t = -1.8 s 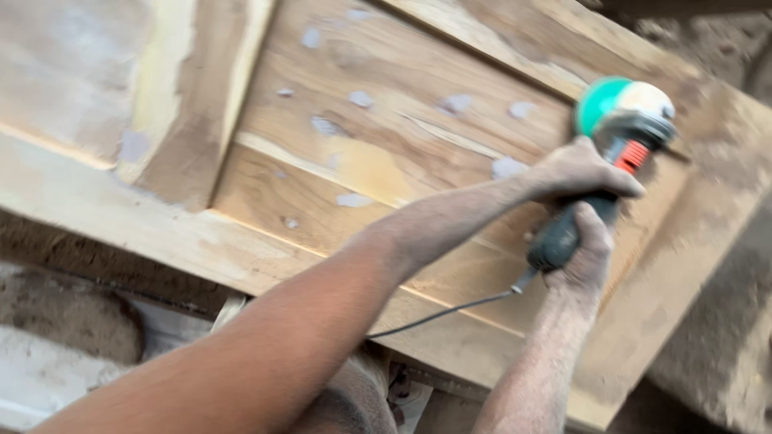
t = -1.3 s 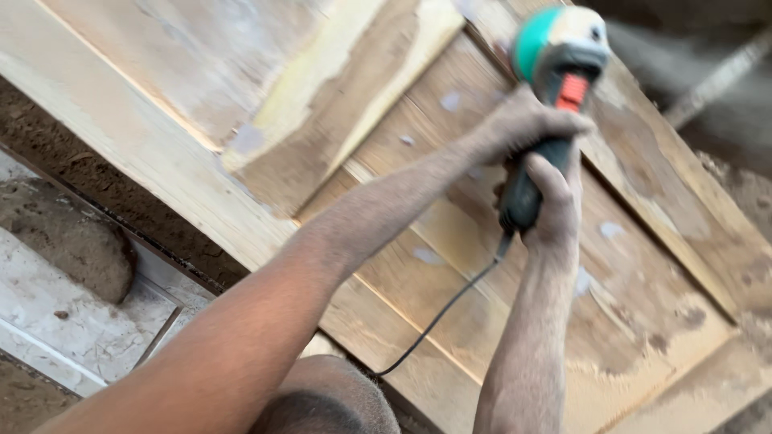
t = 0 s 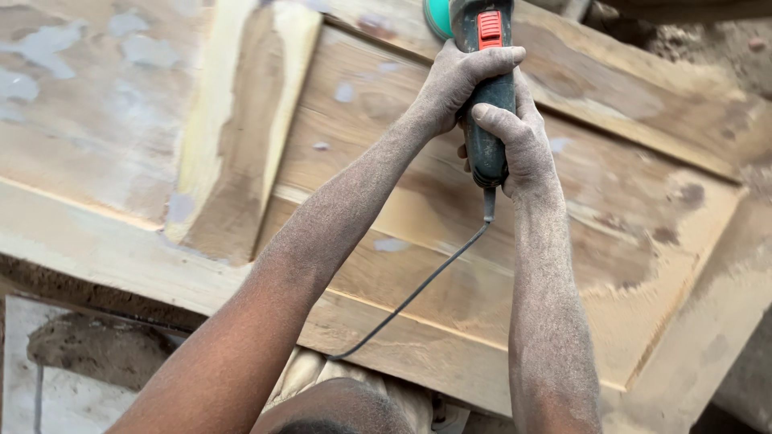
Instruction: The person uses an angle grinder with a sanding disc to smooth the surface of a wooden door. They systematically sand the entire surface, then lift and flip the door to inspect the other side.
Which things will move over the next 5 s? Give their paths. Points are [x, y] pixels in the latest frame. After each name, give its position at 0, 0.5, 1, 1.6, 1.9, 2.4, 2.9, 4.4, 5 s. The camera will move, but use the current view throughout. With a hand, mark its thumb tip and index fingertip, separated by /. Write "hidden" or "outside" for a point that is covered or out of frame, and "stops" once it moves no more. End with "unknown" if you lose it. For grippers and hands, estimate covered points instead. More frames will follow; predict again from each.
angle grinder with green sanding disc: [489, 51] [648, 136] [742, 211] [513, 74] [336, 13] [401, 88] [612, 196] [686, 161] outside
left hand: [514, 54]/[502, 50] [670, 147]/[647, 132] [766, 220]/[715, 190] [545, 77]/[530, 72] [364, 9]/[364, 3] [425, 92]/[418, 88] [635, 212]/[611, 194] [705, 167]/[678, 155] outside
right hand: [480, 111]/[484, 66] [633, 194]/[649, 138] [721, 250]/[711, 210] [492, 130]/[496, 90] [336, 73]/[347, 23] [393, 149]/[409, 93] [589, 250]/[604, 204] [679, 221]/[692, 161] outside

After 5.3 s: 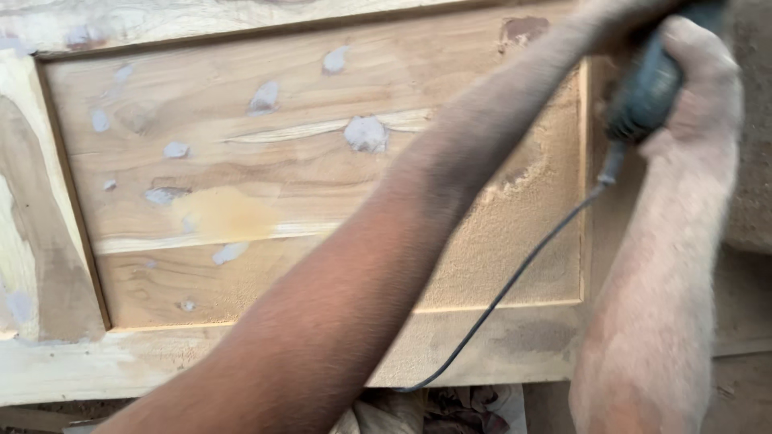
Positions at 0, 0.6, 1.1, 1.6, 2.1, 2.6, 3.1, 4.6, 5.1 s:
angle grinder with green sanding disc: [675, 36] [574, 4] [721, 78] [693, 63] [687, 60] [634, 50] [582, 76] [463, 79] [652, 39]
left hand: [704, 17]/[666, 15] outside/[583, 1] outside/[735, 54] [721, 75]/[672, 65] [722, 56]/[685, 42] [665, 60]/[629, 50] [616, 81]/[587, 67] [496, 73]/[479, 63] [680, 22]/[649, 14]
right hand: [669, 38]/[664, 15] [569, 71]/[577, 18] [731, 91]/[728, 51] [673, 133]/[655, 101] [677, 106]/[653, 88] [631, 126]/[643, 74] [587, 155]/[605, 89] [474, 156]/[492, 85] [647, 91]/[632, 60]

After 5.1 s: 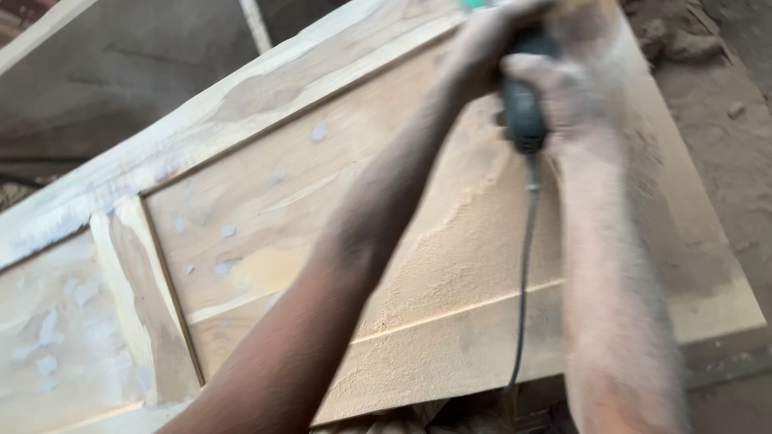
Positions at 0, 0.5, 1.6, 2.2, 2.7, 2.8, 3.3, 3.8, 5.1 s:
angle grinder with green sanding disc: [522, 27] [388, 46] [617, 220] [571, 73] [627, 225] [623, 266] [600, 380] [548, 140] outside
left hand: [539, 6]/[532, 8] [409, 42]/[413, 43] [655, 230]/[627, 201] [611, 57]/[600, 50] [666, 241]/[629, 199] [659, 283]/[621, 234] [630, 413]/[582, 330] [577, 146]/[558, 122] outside/[589, 380]
right hand: [508, 66]/[513, 47] [383, 99]/[391, 87] [587, 267]/[612, 219] [573, 79]/[574, 58] [602, 278]/[623, 237] [593, 316]/[609, 276] [559, 425]/[583, 381] [529, 198]/[548, 156] outside

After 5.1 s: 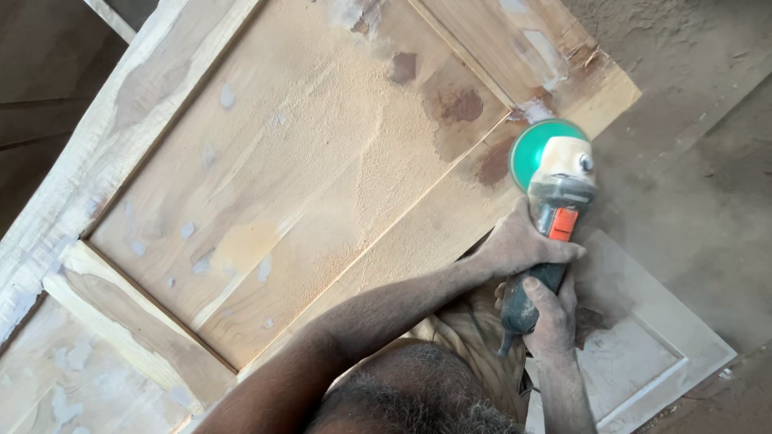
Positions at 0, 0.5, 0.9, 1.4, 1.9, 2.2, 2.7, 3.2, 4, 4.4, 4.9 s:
angle grinder with green sanding disc: [552, 239] [531, 116] outside [524, 71] [582, 182] [584, 188] [550, 195] [567, 201] [582, 206] [515, 282] [604, 207]
left hand: [579, 253]/[535, 201] [559, 119]/[523, 97] outside [557, 73]/[526, 63] [612, 192]/[560, 160] [613, 197]/[563, 160] [587, 198]/[546, 164] [604, 208]/[566, 178] [613, 209]/[554, 182] [543, 278]/[510, 255] [639, 198]/[571, 180]
right hand: [529, 280]/[539, 244] [518, 158]/[530, 121] [438, 9]/outside [522, 116]/[526, 81] [571, 227]/[579, 189] [573, 231]/[580, 190] [545, 240]/[559, 202] [565, 244]/[561, 212] [588, 261]/[578, 218] [543, 337]/[522, 276] [641, 255]/[607, 204]

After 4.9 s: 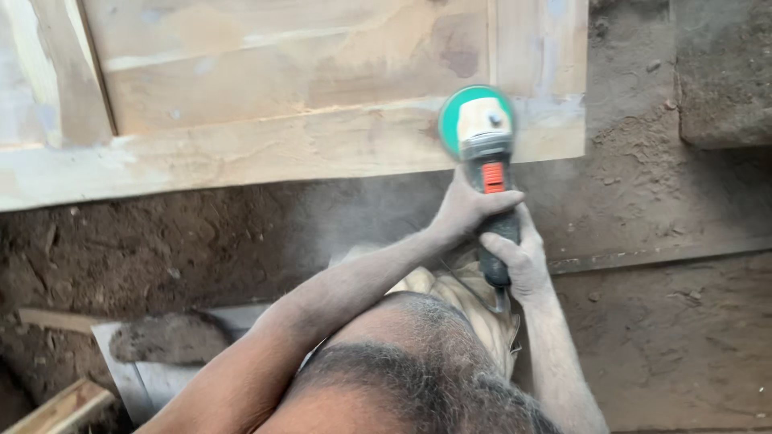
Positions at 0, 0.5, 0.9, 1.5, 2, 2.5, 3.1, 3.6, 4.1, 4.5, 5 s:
angle grinder with green sanding disc: [493, 193] [547, 205] [408, 209] [558, 211] [475, 180] [272, 175] [124, 175] [324, 179] [526, 191] [495, 213] [266, 208]
left hand: [518, 195]/[489, 162] [574, 212]/[540, 188] [430, 200]/[413, 186] [587, 226]/[537, 193] [501, 184]/[479, 164] [285, 167]/[284, 158] [114, 166]/[128, 158] [335, 171]/[330, 162] [552, 200]/[523, 174] [514, 222]/[481, 193] [276, 204]/[270, 190]
right hand: [487, 238]/[498, 198] [541, 251]/[544, 215] [437, 247]/[427, 189] [553, 264]/[558, 222] [483, 233]/[478, 189] [281, 218]/[281, 177] [130, 201]/[123, 156] [337, 218]/[343, 165] [522, 241]/[526, 200] [492, 260]/[493, 219] [280, 247]/[280, 201]

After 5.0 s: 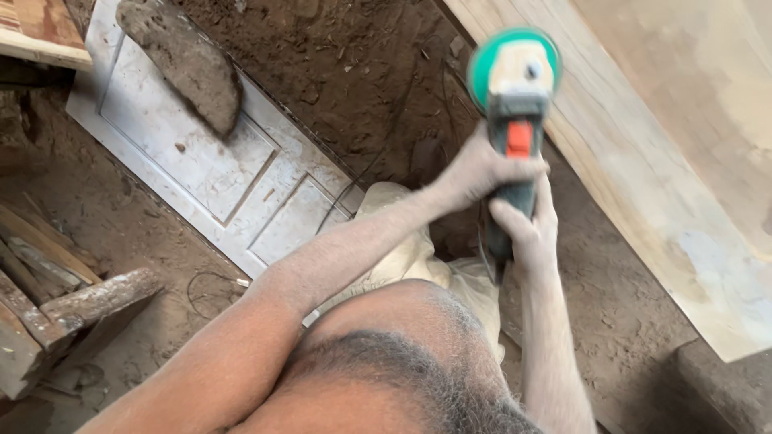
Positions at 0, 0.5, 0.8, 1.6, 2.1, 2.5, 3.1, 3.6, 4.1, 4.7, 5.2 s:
angle grinder with green sanding disc: [516, 154] [489, 120] [584, 278] [630, 347] [668, 264] [735, 272] [737, 264] [734, 259] [733, 250] outside outside
left hand: [540, 171]/[531, 140] [516, 132]/[507, 103] [606, 301]/[596, 258] [645, 376]/[622, 306] [684, 293]/[668, 252] [746, 299]/[722, 243] [748, 292]/[736, 239] [735, 287]/[724, 224] [735, 278]/[726, 223] outside outside
right hand: [498, 209]/[524, 158] [479, 179]/[518, 124] [560, 325]/[597, 277] [592, 377]/[620, 346] [622, 303]/[653, 266] [697, 297]/[719, 277] [691, 286]/[717, 269] [692, 280]/[715, 265] [690, 268]/[713, 253] outside [746, 265]/[766, 236]

